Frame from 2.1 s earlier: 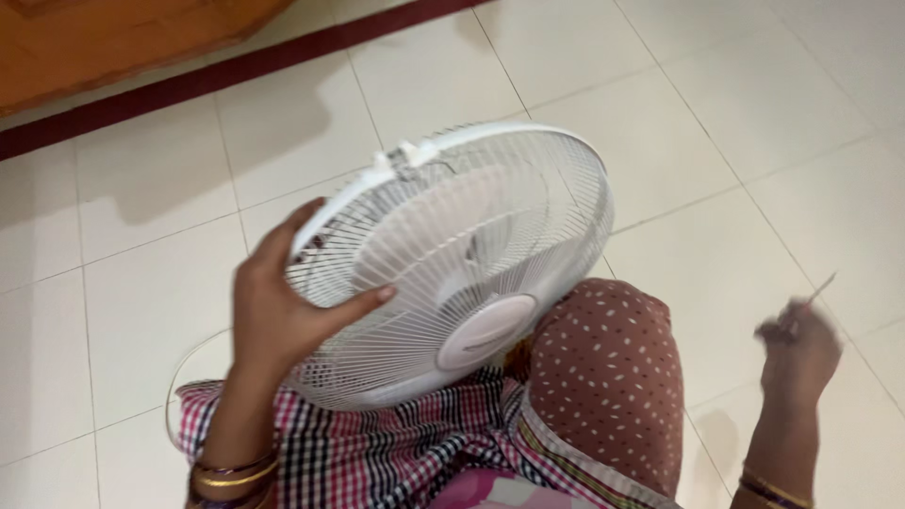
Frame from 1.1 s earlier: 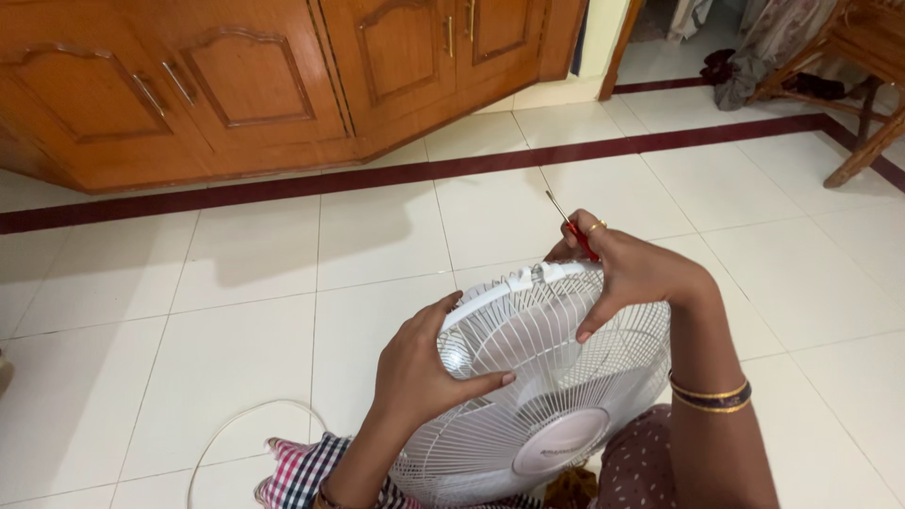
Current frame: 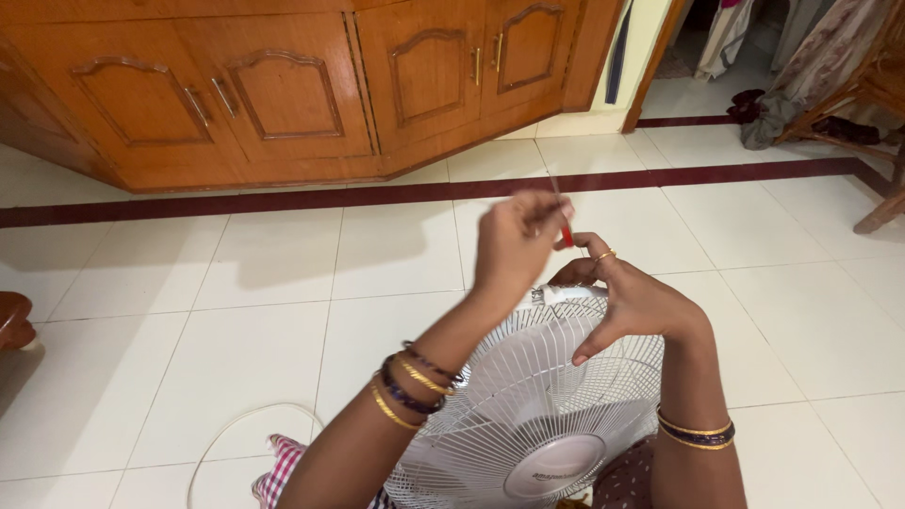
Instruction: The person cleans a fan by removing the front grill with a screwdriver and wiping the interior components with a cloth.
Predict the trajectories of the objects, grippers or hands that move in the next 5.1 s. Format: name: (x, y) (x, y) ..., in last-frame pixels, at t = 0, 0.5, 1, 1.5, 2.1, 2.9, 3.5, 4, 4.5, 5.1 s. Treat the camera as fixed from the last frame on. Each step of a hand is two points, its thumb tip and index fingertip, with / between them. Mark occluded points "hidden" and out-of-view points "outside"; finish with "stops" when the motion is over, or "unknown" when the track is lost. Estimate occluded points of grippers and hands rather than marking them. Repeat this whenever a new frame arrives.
white table fan: (534, 403) (511, 393) (546, 394) (615, 452) (546, 389) (563, 419) (557, 390) (531, 379) (529, 380) (544, 383)
red-handled screwdriver: (563, 222) (462, 267) (462, 284) (463, 267) hidden hidden (476, 280) (495, 299) (444, 307) (444, 297)
left hand: (575, 214)/(572, 212) (473, 274)/(471, 265) (459, 292)/(467, 281) (451, 277)/(459, 271) (450, 287)/(454, 287) (457, 294)/(452, 308) (469, 286)/(462, 277) (475, 312)/(490, 278) (483, 413)/(437, 308) (503, 384)/(454, 315)
right hand: (578, 363)/(563, 239) (583, 366)/(552, 254) (621, 383)/(589, 302) (669, 431)/(632, 353) (676, 381)/(663, 318) (684, 421)/(660, 347) (625, 391)/(588, 308) (594, 371)/(558, 289) (582, 373)/(557, 286) (606, 463)/(585, 447)

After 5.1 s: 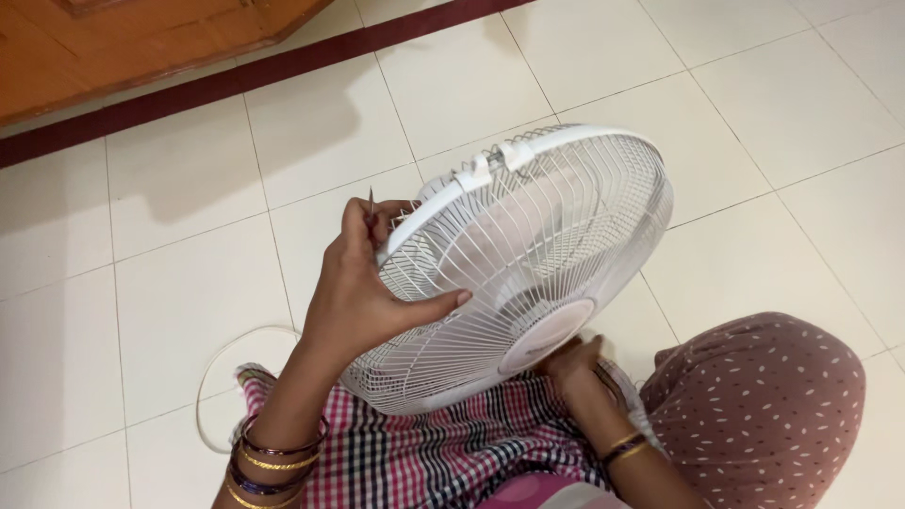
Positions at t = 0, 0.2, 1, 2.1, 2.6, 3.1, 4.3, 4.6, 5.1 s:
white table fan: (516, 269) (518, 266) (551, 276) (542, 308) (521, 311) (524, 337) (511, 340) (502, 335) (505, 328)
red-handled screwdriver: (372, 212) (393, 214) (512, 311) (466, 383) hidden hidden (502, 349) (496, 320) (483, 311)
left hand: (465, 298)/(391, 230) (485, 293)/(407, 233) (605, 341)/(498, 289) (561, 420)/(464, 338) (547, 403)/(453, 333) (526, 427)/(445, 363) (527, 87)/(589, 152) (507, 94)/(568, 168) (504, 88)/(565, 164)
right hand: (587, 322)/(566, 310) (567, 317)/(545, 305) (577, 275)/(557, 277) (609, 277)/(591, 281) (618, 273)/(586, 269) (612, 283)/(613, 269) (510, 428)/(504, 407) (503, 410)/(493, 384) (498, 425)/(476, 374)

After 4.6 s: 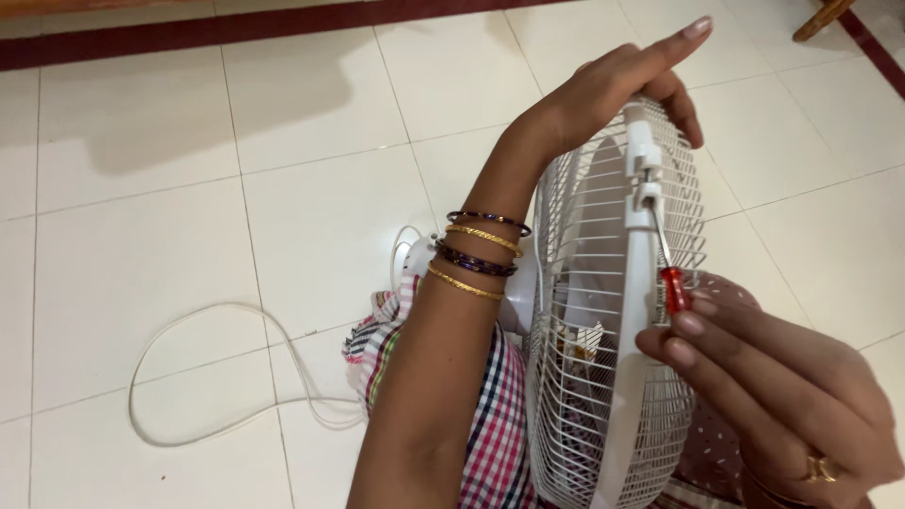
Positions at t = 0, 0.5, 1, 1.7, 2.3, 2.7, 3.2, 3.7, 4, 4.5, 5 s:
white table fan: (608, 304) (607, 298) (605, 300) (606, 310) (606, 309) (608, 309) (607, 315) (601, 318) (605, 319) (597, 321) (603, 316)
red-handled screwdriver: (670, 274) (660, 265) (647, 266) (650, 270) (651, 271) (661, 270) (680, 267) (638, 283) (653, 274) (642, 278) (661, 268)
left hand: (700, 38)/(692, 138) (684, 35)/(690, 133) (687, 51)/(686, 135) (697, 110)/(693, 138) (697, 111)/(692, 137) (695, 112)/(692, 138) (697, 118)/(689, 142) (697, 119)/(693, 142) (699, 120)/(695, 143) (690, 120)/(687, 142) (700, 120)/(695, 141)
right hand: (670, 371)/(676, 341) (674, 385)/(659, 329) (643, 366)/(631, 332) (635, 381)/(624, 348) (665, 378)/(655, 344) (663, 358)/(686, 335) (677, 326)/(658, 315) (624, 336)/(647, 332) (616, 335)/(617, 311) (621, 347)/(627, 323) (624, 327)/(649, 297)

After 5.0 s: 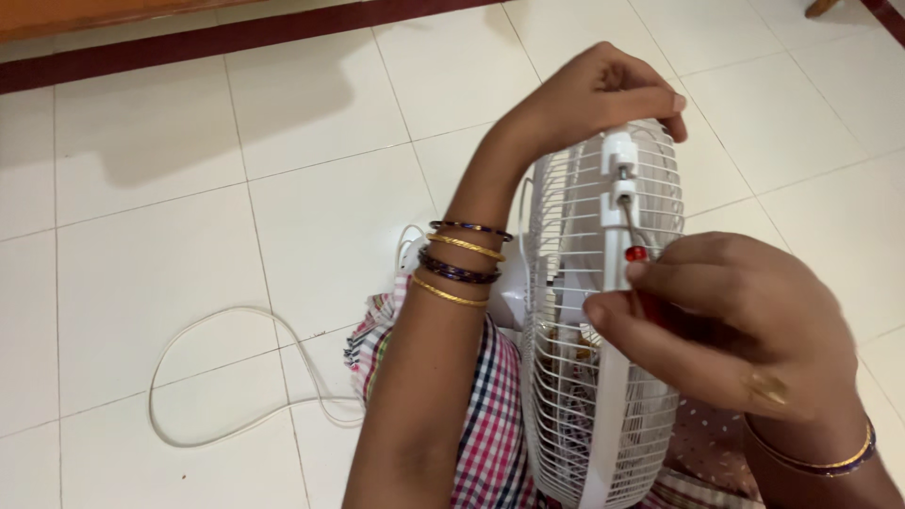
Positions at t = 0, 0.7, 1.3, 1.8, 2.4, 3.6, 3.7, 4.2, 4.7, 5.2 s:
white table fan: (591, 311) (602, 261) (612, 258) (610, 282) (603, 304) (611, 300) (614, 301) (571, 312) (568, 295) (564, 300)
red-handled screwdriver: (638, 262) (669, 259) (682, 257) (714, 308) (743, 316) (706, 318) (706, 314) (678, 298) (663, 308) (657, 315)
left hand: (681, 105)/(679, 126) (669, 116)/(668, 132) (669, 122)/(670, 139) (669, 123)/(667, 142) (666, 120)/(671, 135) (675, 120)/(666, 140) (676, 120)/(667, 141) (659, 122)/(662, 137) (633, 100)/(639, 88) (641, 124)/(643, 111)
right hand: (603, 324)/(625, 293) (639, 279)/(688, 317) (675, 294)/(700, 304) (712, 358)/(730, 352) (735, 323)/(712, 298) (665, 321)/(686, 318) (669, 314)/(669, 303) (650, 289)/(658, 298) (646, 298)/(628, 297) (634, 303)/(629, 315)

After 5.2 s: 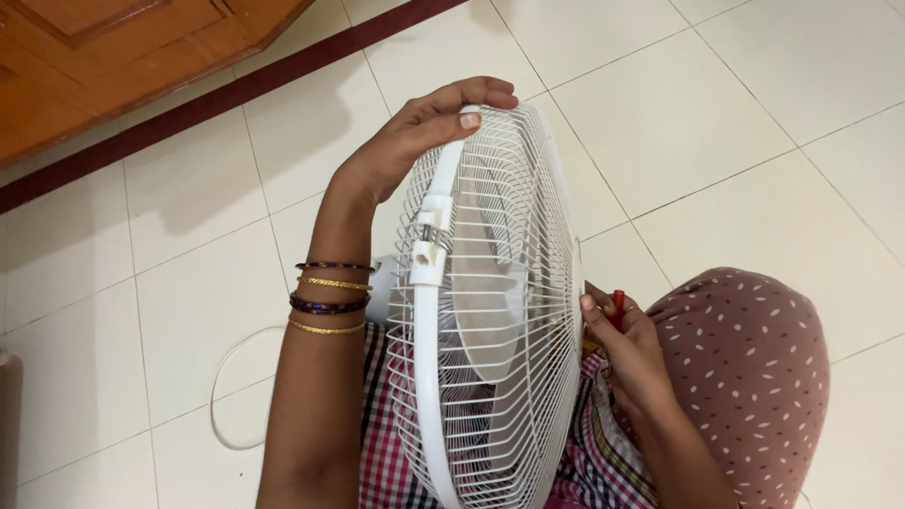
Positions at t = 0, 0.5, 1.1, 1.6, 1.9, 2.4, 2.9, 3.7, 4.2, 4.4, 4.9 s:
left hand: (479, 129)/(510, 104) (452, 104)/(490, 87) (440, 102)/(465, 78) (376, 86)/(448, 122) (396, 87)/(453, 116) (374, 95)/(457, 140) (384, 102)/(456, 134) (410, 253)/(420, 203) (408, 251)/(411, 210) (411, 252)/(415, 205) (416, 234)/(418, 182)
right hand: (588, 297)/(592, 309) (592, 294)/(582, 287) (590, 294)/(576, 304) (590, 294)/(578, 300) (591, 293)/(581, 302) (594, 296)/(581, 302) (594, 292)/(582, 297) (596, 296)/(582, 295) (600, 300)/(588, 303) (580, 297)/(567, 303) (559, 304)/(548, 312)

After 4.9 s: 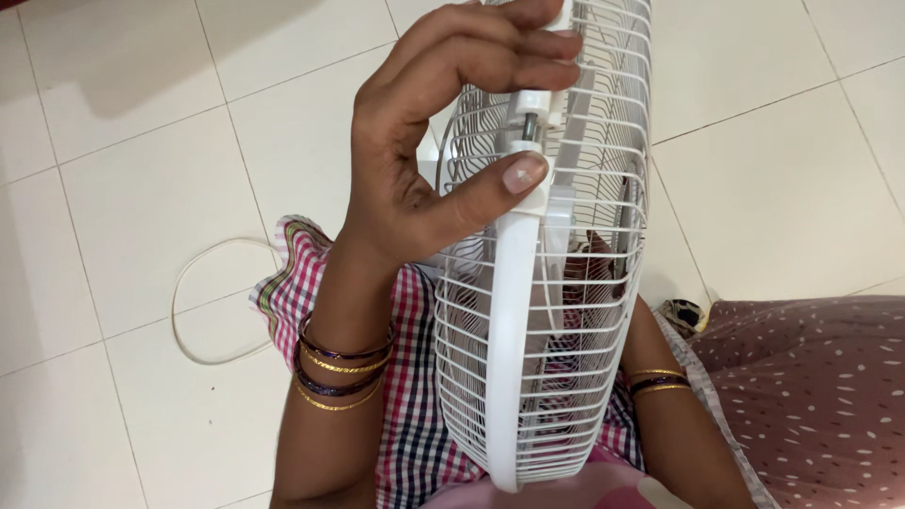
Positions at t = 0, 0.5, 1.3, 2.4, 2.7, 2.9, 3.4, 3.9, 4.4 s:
white table fan: (540, 247) (544, 257) (544, 263) (542, 265) (528, 242) (528, 242) (546, 266) (558, 278) (563, 280)
red-handled screwdriver: hidden hidden hidden hidden hidden (791, 220) (614, 356) (589, 300) (609, 293)
left hand: (533, 163)/(555, 77) (548, 171)/(556, 98) outside/(453, 345) (462, 448)/(420, 376) (449, 448)/(396, 403) (433, 419)/(320, 272) outside/(617, 61) (529, 65)/(577, 95) (552, 74)/(575, 104)
right hand: (573, 243)/(559, 250) (600, 251)/(586, 257) (595, 232)/(581, 238) (597, 233)/(584, 239) (683, 223)/(667, 222) (844, 240)/(825, 213) (636, 471)/(633, 449) (616, 436)/(592, 398) (605, 396)/(613, 387)

